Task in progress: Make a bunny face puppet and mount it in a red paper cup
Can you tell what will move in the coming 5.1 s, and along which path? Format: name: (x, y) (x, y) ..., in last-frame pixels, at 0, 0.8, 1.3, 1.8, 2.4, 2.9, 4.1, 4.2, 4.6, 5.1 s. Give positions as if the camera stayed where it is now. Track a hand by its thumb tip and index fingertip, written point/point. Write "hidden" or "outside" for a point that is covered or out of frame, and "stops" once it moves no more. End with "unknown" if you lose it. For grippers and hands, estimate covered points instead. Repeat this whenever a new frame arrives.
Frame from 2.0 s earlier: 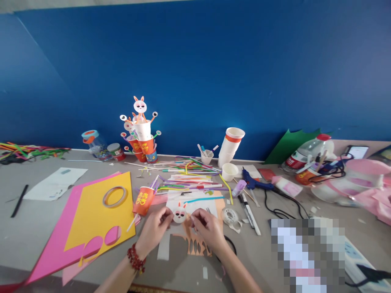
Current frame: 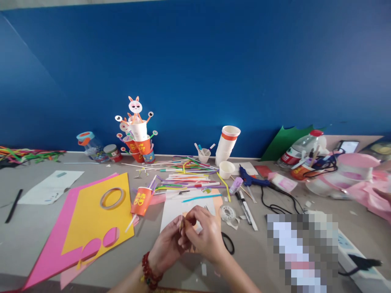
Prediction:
paper bunny face cutout with yellow back: (181, 223) (180, 220) (182, 220) (189, 213) (191, 215) hidden (191, 208) stops
purple glue stick: (235, 186) (235, 186) (235, 186) (235, 186) (237, 183) (197, 222) (214, 229) (210, 228) (211, 227) (208, 227)
left hand: (182, 220)/(182, 227) (182, 221)/(182, 224) (186, 226)/(186, 229) (184, 216)/(184, 225) (181, 219)/(184, 219) (193, 210)/(201, 208) (186, 215)/(183, 225) (185, 215)/(184, 226) stops
right hand: (188, 221)/(189, 227) (197, 219)/(194, 222) (189, 217)/(191, 219) (198, 213)/(202, 218) (232, 185)/(233, 184) (191, 223)/(189, 225) (211, 229)/(208, 225) (209, 229)/(205, 227) stops

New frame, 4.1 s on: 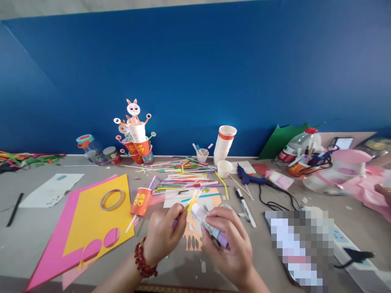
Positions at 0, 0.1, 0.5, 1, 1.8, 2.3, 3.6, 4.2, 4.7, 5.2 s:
paper bunny face cutout with yellow back: (189, 207) (189, 206) (190, 207) (190, 206) (187, 209) (182, 208) (170, 211) stops
purple glue stick: (210, 225) (206, 224) (207, 223) (204, 223) (204, 221) (211, 221) (201, 232) (186, 234) (190, 238) (191, 237)
left hand: (184, 213)/(181, 223) (183, 214)/(182, 224) (184, 215)/(184, 223) (185, 216)/(184, 224) (180, 214)/(179, 225) (177, 214)/(176, 225) (163, 211)/(160, 218) (177, 202)/(178, 213) (186, 213)/(189, 218) (193, 220)/(192, 217)
right hand: (207, 225)/(204, 222) (206, 225)/(201, 223) (206, 224)/(200, 222) (206, 224)/(199, 223) (206, 222)/(201, 221) (208, 220)/(204, 217) (204, 236)/(198, 228) (191, 245)/(185, 229) (191, 246)/(185, 236) (197, 246)/(193, 238)

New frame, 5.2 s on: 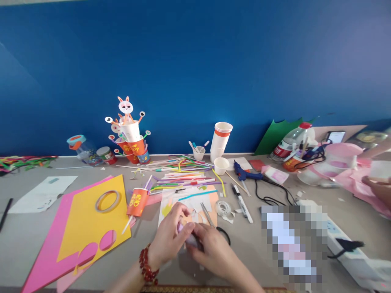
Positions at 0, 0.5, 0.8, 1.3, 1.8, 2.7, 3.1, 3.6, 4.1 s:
purple glue stick: (188, 236) (224, 185) (235, 169) (232, 170) stops
left hand: (191, 219)/(190, 216) (193, 234)/(193, 240) (191, 237)/(190, 247) (190, 242)/(189, 251) (189, 239)/(187, 250) (175, 222)/(176, 226) (181, 239)/(188, 232) (152, 203)/(158, 199) unknown

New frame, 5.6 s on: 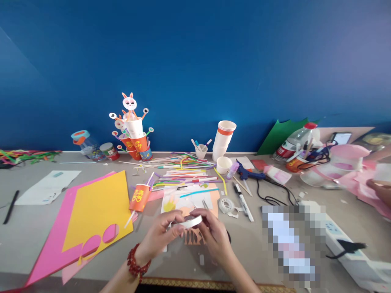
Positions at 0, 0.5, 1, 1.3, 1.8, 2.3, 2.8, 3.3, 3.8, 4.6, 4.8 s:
roll of white double-sided tape: (186, 221) (191, 221) (195, 219) (189, 214) (181, 212) (182, 212) (183, 212) (182, 212) (170, 218) (157, 231) (157, 231)
left hand: (184, 225)/(183, 232) (187, 231)/(189, 234) (187, 234)/(192, 234) (186, 228)/(189, 226) (187, 226)/(192, 224) (186, 225)/(190, 223) (183, 222)/(191, 221) (181, 223)/(189, 222) (167, 233)/(174, 227) (170, 209)/(170, 199) (169, 208)/(168, 201)
right hand: (199, 220)/(193, 215) (200, 217)/(194, 212) (201, 212)/(193, 212) (203, 216)/(201, 204) (195, 222)/(195, 219) (197, 222)/(197, 222) (195, 224)/(197, 229) (194, 227)/(193, 230) (210, 222)/(210, 225) stops

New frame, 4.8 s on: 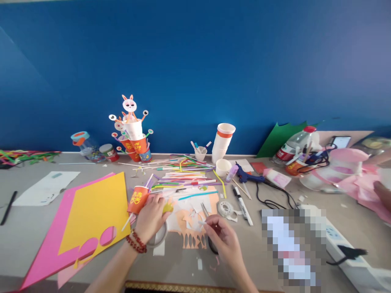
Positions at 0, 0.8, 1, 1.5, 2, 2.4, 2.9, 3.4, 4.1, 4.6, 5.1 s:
paper bunny face cutout with yellow back: (167, 208) (184, 218) (184, 219) (185, 220) (185, 220) (187, 220) (187, 220) stops
small piece of white tape: (202, 223) (186, 219) (186, 219) (185, 217) (185, 217) (187, 218) stops
left hand: (167, 211)/(166, 204) (180, 214)/(177, 216) (180, 214)/(177, 216) (180, 215)/(178, 216) (181, 215)/(179, 216) (183, 217)/(181, 217) (184, 216)/(181, 218) (187, 215)/(184, 217) (186, 214)/(182, 215) (186, 216)/(183, 215) (185, 218)/(185, 222)
right hand: (207, 224)/(207, 228) (191, 219)/(192, 224) (191, 218)/(191, 224) (191, 217)/(192, 223) (191, 217)/(193, 224) (192, 218)/(194, 225) (192, 217)/(194, 224) (191, 217)/(193, 224) (194, 218)/(198, 211) stops

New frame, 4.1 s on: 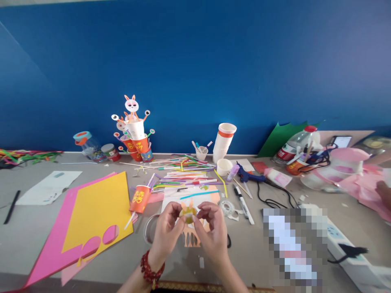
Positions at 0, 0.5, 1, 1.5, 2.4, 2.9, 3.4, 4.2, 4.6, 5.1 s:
left hand: (188, 212)/(184, 213) (188, 214)/(185, 213) (187, 216)/(187, 220) (187, 215)/(187, 219) (183, 221)/(189, 221) (184, 220)/(189, 224) (183, 221)/(189, 225) (185, 221)/(189, 226) (184, 220)/(188, 225) (184, 218)/(187, 224)
right hand: (196, 216)/(200, 210) (195, 214)/(200, 207) (197, 214)/(201, 209) (196, 221)/(191, 220) (193, 221)/(189, 220) (194, 221)/(189, 219) (193, 222)/(188, 221) (195, 221)/(188, 221) (196, 218)/(192, 223) (194, 224)/(186, 216)

